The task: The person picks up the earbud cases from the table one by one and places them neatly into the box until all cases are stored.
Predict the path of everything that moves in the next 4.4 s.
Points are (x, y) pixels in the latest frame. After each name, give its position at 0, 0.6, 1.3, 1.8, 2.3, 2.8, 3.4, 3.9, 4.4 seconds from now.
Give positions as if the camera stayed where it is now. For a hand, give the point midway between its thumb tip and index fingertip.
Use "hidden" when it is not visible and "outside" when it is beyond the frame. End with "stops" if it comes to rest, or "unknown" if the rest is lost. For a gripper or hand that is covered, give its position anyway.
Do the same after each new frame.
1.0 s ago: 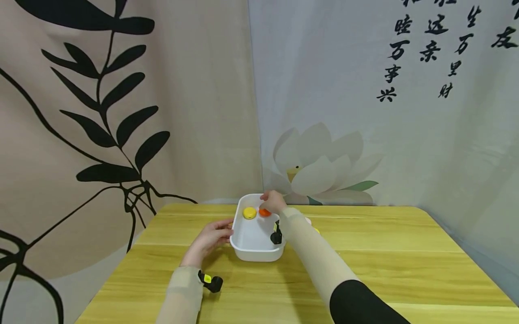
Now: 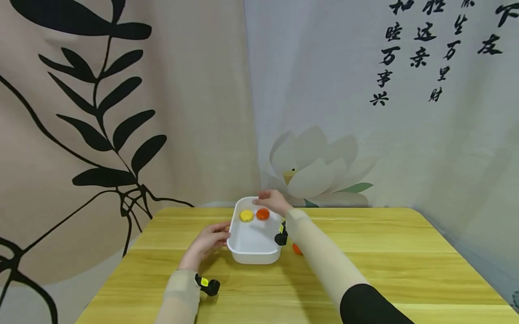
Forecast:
right hand: (251, 198) (274, 195) (309, 220) (313, 230) (313, 240) (310, 246) (309, 249) (309, 246) (310, 242)

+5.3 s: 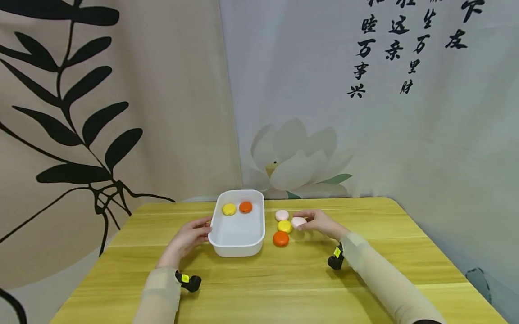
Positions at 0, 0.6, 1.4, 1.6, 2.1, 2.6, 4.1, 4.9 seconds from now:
pale pink earbud case: (299, 222) (300, 215) (295, 211) (293, 210) (292, 206) (286, 203) (264, 197) (253, 196)
right hand: (291, 221) (291, 214) (286, 210) (285, 210) (283, 205) (277, 202) (255, 197) (244, 196)

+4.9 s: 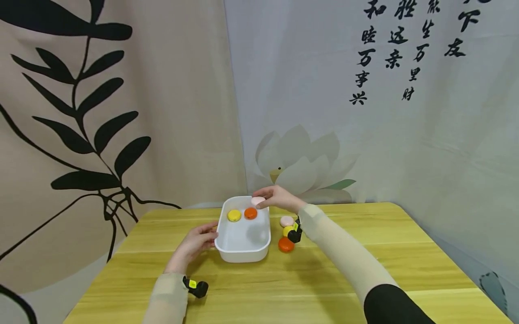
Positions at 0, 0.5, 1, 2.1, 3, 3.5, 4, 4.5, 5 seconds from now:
pale pink earbud case: (258, 202) (252, 200) (245, 201) (238, 200) (235, 201) (234, 203) (235, 205) (234, 208) (234, 211)
right hand: (249, 202) (243, 200) (237, 200) (229, 199) (226, 201) (226, 203) (227, 205) (226, 208) (226, 210)

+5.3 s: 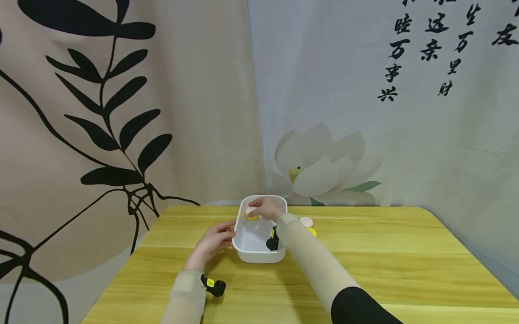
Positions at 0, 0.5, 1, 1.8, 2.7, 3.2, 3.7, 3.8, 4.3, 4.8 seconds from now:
pale pink earbud case: (251, 212) (250, 214) (250, 223) stops
right hand: (244, 211) (243, 213) (242, 214) (242, 210) (245, 198) (276, 197) (298, 210) (300, 213) (304, 225) (304, 228)

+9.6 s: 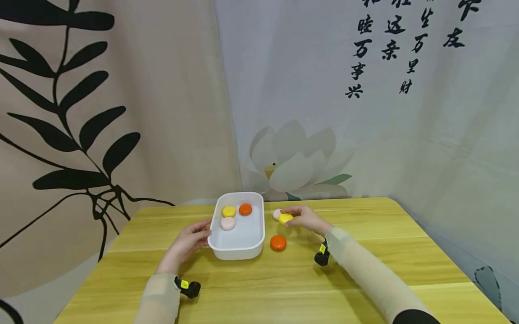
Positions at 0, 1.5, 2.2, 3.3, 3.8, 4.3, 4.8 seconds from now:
yellow earbud case: (286, 219) (290, 205) (292, 199) (290, 190) (289, 187) (286, 186) (282, 186)
right hand: (278, 218) (282, 204) (284, 198) (282, 189) (281, 187) (278, 185) (275, 186)

